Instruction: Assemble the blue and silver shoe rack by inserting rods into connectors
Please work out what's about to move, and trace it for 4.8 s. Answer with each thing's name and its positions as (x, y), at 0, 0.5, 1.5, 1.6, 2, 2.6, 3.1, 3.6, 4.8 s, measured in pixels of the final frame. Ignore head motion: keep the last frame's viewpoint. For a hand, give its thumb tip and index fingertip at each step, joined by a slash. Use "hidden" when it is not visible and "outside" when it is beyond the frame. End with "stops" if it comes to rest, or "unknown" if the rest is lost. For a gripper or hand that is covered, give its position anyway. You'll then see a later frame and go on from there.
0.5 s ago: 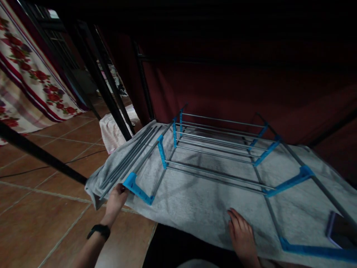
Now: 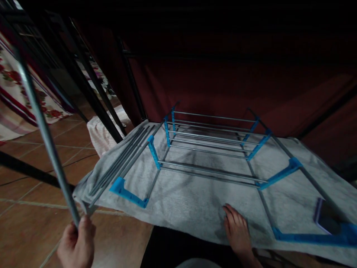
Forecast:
silver metal rod: (47, 140) (120, 168) (206, 201) (209, 200) (209, 202) (212, 203) (212, 213) (213, 215) (209, 214)
right hand: (225, 220)/(223, 209) (228, 218)/(224, 208) (246, 201)/(245, 201) (246, 202)/(245, 201) (241, 208)/(240, 209) (238, 213)/(234, 214) (233, 223)/(229, 212) (231, 226)/(226, 217) (232, 225)/(225, 218)

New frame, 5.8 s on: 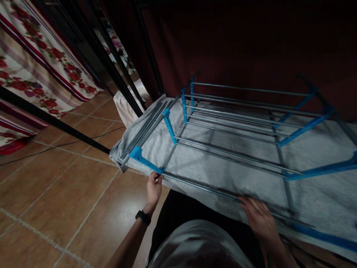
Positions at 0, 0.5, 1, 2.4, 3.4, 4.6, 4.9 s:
silver metal rod: (223, 194) (224, 192) (222, 192) (216, 189) (216, 189) (213, 190) (213, 190)
blue and silver shoe rack: (226, 143) (227, 142) (226, 142) (228, 140) (236, 143) (232, 141) (231, 142)
left hand: (162, 175)/(162, 172) (162, 175)/(162, 171) (162, 175)/(163, 172) (293, 227)/(302, 220) (297, 228)/(291, 222) (282, 219)/(288, 224) (284, 219)/(288, 225)
right hand: (243, 208)/(238, 199) (242, 207)/(237, 199) (241, 206)/(235, 199) (232, 200)/(228, 196) (298, 236)/(301, 230) (293, 226)/(290, 219) (293, 226)/(290, 221)

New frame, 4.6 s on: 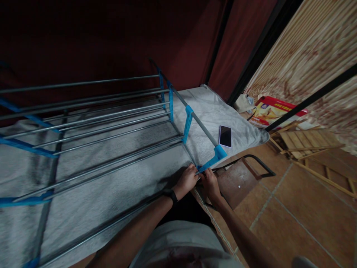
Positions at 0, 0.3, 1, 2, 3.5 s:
blue and silver shoe rack: (128, 147) (128, 148) (128, 148) (123, 150) (120, 148)
left hand: (196, 175)/(199, 176) (196, 174)/(199, 177) (198, 175)/(200, 177) (113, 233)/(115, 225) outside/(34, 267)

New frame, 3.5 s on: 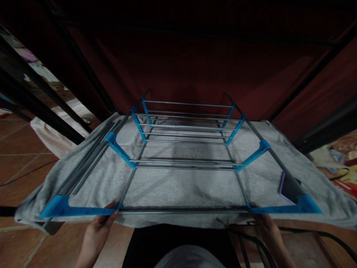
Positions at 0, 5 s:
silver metal rod: (185, 211) (192, 206)
left hand: (118, 211)/(116, 205) (99, 217)/(98, 216)

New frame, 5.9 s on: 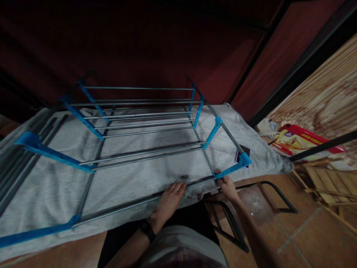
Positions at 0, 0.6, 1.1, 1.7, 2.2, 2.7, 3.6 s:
left hand: (181, 194)/(186, 186) (179, 194)/(186, 186) (135, 222)/(141, 213) (70, 235)/(69, 226) (71, 229)/(71, 225) stops

